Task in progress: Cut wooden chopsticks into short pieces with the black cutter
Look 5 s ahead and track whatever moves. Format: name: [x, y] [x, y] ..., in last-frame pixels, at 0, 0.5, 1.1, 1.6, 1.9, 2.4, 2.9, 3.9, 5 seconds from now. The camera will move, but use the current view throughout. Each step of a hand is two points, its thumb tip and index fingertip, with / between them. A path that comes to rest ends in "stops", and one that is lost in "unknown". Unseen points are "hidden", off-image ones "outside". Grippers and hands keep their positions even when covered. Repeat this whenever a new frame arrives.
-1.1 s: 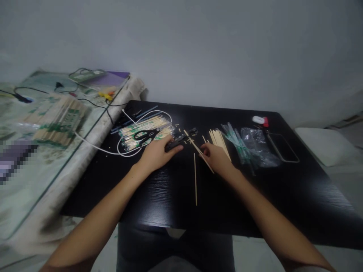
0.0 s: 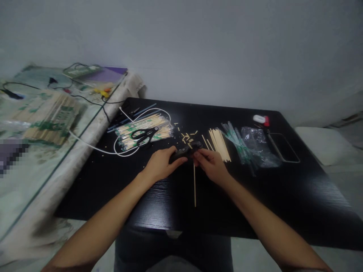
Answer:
black cutter: [185, 152] [185, 154] [184, 154] [188, 158] [186, 156] [169, 138] [171, 139] [174, 140] [173, 142]
wooden chopstick: [201, 161] [202, 165] [204, 170] [210, 183] [214, 182] [212, 165] [204, 162] [204, 162] [212, 157]
left hand: [185, 158]/[176, 160] [184, 161]/[178, 161] [183, 160]/[172, 165] [185, 160]/[173, 170] [185, 158]/[170, 169] [170, 141]/[163, 157] [172, 142]/[165, 158] [174, 143]/[166, 159] [175, 144]/[166, 159]
right hand: [193, 152]/[191, 160] [194, 156]/[191, 164] [194, 156]/[191, 164] [195, 165]/[192, 152] [195, 162]/[191, 148] [196, 149]/[194, 140] [193, 145]/[192, 137] [195, 151]/[195, 144] [208, 149]/[207, 147]

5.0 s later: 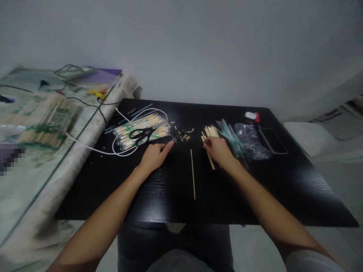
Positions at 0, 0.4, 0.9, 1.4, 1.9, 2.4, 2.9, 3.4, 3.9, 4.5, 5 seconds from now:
wooden chopstick: [193, 175] [193, 175] [197, 176] [199, 148] [194, 144] stops
left hand: [173, 142]/[165, 157] [173, 142]/[166, 156] [174, 142]/[167, 156] [172, 143]/[172, 144] [175, 146]/[172, 143] [174, 145]/[172, 146] [174, 145]/[172, 148] [175, 145]/[170, 152] [174, 145]/[171, 150] stops
right hand: [205, 146]/[204, 144] [190, 161]/[192, 157] [192, 165]/[190, 160] [190, 136]/[182, 140] [185, 139]/[185, 142] [183, 138]/[184, 141] [183, 137]/[183, 140] [183, 137]/[182, 141] [184, 137]/[185, 144] [184, 137]/[187, 148] [183, 137]/[183, 146]

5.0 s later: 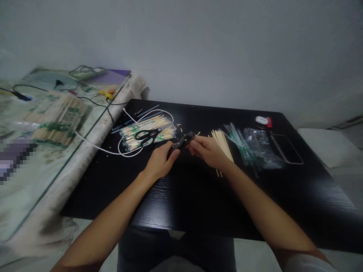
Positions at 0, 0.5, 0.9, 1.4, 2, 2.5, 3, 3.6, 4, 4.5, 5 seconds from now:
black cutter: [180, 143] [181, 144] [179, 143] [178, 147] [172, 139] [175, 140] [166, 135] [159, 133] [171, 139] [177, 134] [181, 134]
wooden chopstick: hidden hidden hidden hidden hidden hidden hidden [213, 156] [210, 157] [193, 159] [188, 151]
wooden chopstick: [204, 150] [204, 151] [203, 151] [199, 154] [205, 150] [201, 163] [181, 148] [175, 154] [181, 160] [186, 155] [186, 148]
left hand: [179, 149]/[177, 151] [180, 151]/[175, 156] [179, 147]/[172, 157] [180, 152]/[168, 154] [175, 145]/[165, 149] [184, 152]/[180, 154] [183, 149]/[180, 146] [177, 148]/[172, 149] [183, 153]/[177, 155] [188, 147]/[183, 147] [190, 145]/[187, 142]
right hand: [189, 141]/[188, 150] [189, 143]/[189, 152] [189, 143]/[187, 152] [186, 149]/[184, 146] [195, 138]/[193, 141] [192, 142]/[190, 134] [199, 150]/[203, 154] [205, 157]/[207, 157] [213, 158]/[208, 153] [185, 160]/[182, 159] [186, 154]/[183, 156]

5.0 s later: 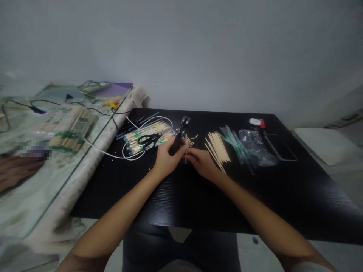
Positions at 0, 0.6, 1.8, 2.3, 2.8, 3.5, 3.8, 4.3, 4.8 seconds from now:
black cutter: [179, 137] [177, 138] [174, 143] [174, 142] [171, 141] [180, 150] [182, 151] [182, 155] [167, 143]
wooden chopstick: [186, 152] [185, 152] [185, 152] [185, 152] [205, 161] [201, 160] stops
wooden chopstick: [185, 150] [183, 151] [182, 151] [182, 150] [190, 152] [196, 157] [200, 162] [204, 177] [199, 163]
left hand: [188, 145]/[185, 144] [188, 146]/[184, 146] [160, 153]/[166, 140] [153, 151]/[163, 142] [171, 146]/[167, 143] [182, 154]/[174, 160] [183, 156]/[175, 161] [183, 155]/[173, 167] [169, 143]/[163, 156]
right hand: [185, 155]/[182, 157] [183, 157]/[180, 159] [180, 156]/[177, 156] [180, 155]/[176, 157] [200, 161]/[201, 158] [188, 149]/[187, 152] [188, 153]/[192, 139] [191, 160]/[185, 149] [192, 151]/[186, 141]

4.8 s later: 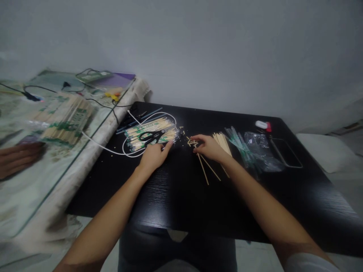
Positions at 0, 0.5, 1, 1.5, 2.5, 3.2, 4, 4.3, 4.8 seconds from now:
black cutter: [170, 141] [176, 141] [181, 144] [181, 145] [182, 145] [182, 145] [174, 137] [174, 137] [177, 143]
wooden chopstick: [202, 164] [199, 168] [204, 153] [203, 154] [204, 154] [204, 155] [208, 156] [208, 158] [211, 164]
left hand: [172, 142]/[165, 154] [176, 143]/[170, 157] [180, 149]/[173, 149] [180, 150]/[173, 150] [181, 150]/[171, 152] [180, 150]/[172, 153] [171, 140]/[171, 154] [171, 139]/[170, 153] [177, 146]/[174, 155]
right hand: [195, 151]/[190, 140] [190, 155]/[195, 145] [189, 149]/[192, 145] [191, 144]/[191, 147] [189, 147]/[192, 148] [189, 148]/[191, 148] [194, 144]/[193, 141] [197, 147]/[197, 147] [205, 160]/[205, 158]

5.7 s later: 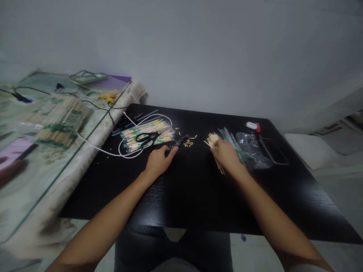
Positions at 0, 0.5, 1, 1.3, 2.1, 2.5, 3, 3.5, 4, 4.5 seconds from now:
black cutter: [175, 144] [173, 143] [162, 135] [147, 131] [143, 129] [140, 130] [161, 134] [166, 150] [164, 158] [164, 158]
chopstick pair in green-printed wrapper: hidden hidden [157, 146] [157, 146] [160, 147] [161, 146] [197, 142] [212, 184] [211, 183] [210, 178]
left hand: [176, 148]/[171, 155] [174, 148]/[170, 152] [167, 142]/[164, 148] [159, 136]/[159, 144] [156, 137]/[157, 136] [153, 135]/[153, 135] [164, 140]/[163, 141] [167, 155]/[159, 148] [163, 145]/[157, 140] [147, 141]/[145, 135]
right hand: [213, 148]/[215, 146] [212, 149]/[212, 147] [175, 149]/[173, 144] [165, 150]/[163, 143] [168, 148]/[167, 145] [174, 147]/[170, 146] [215, 123]/[215, 121] [190, 157]/[187, 161] [191, 160]/[186, 159] [192, 157]/[185, 156]

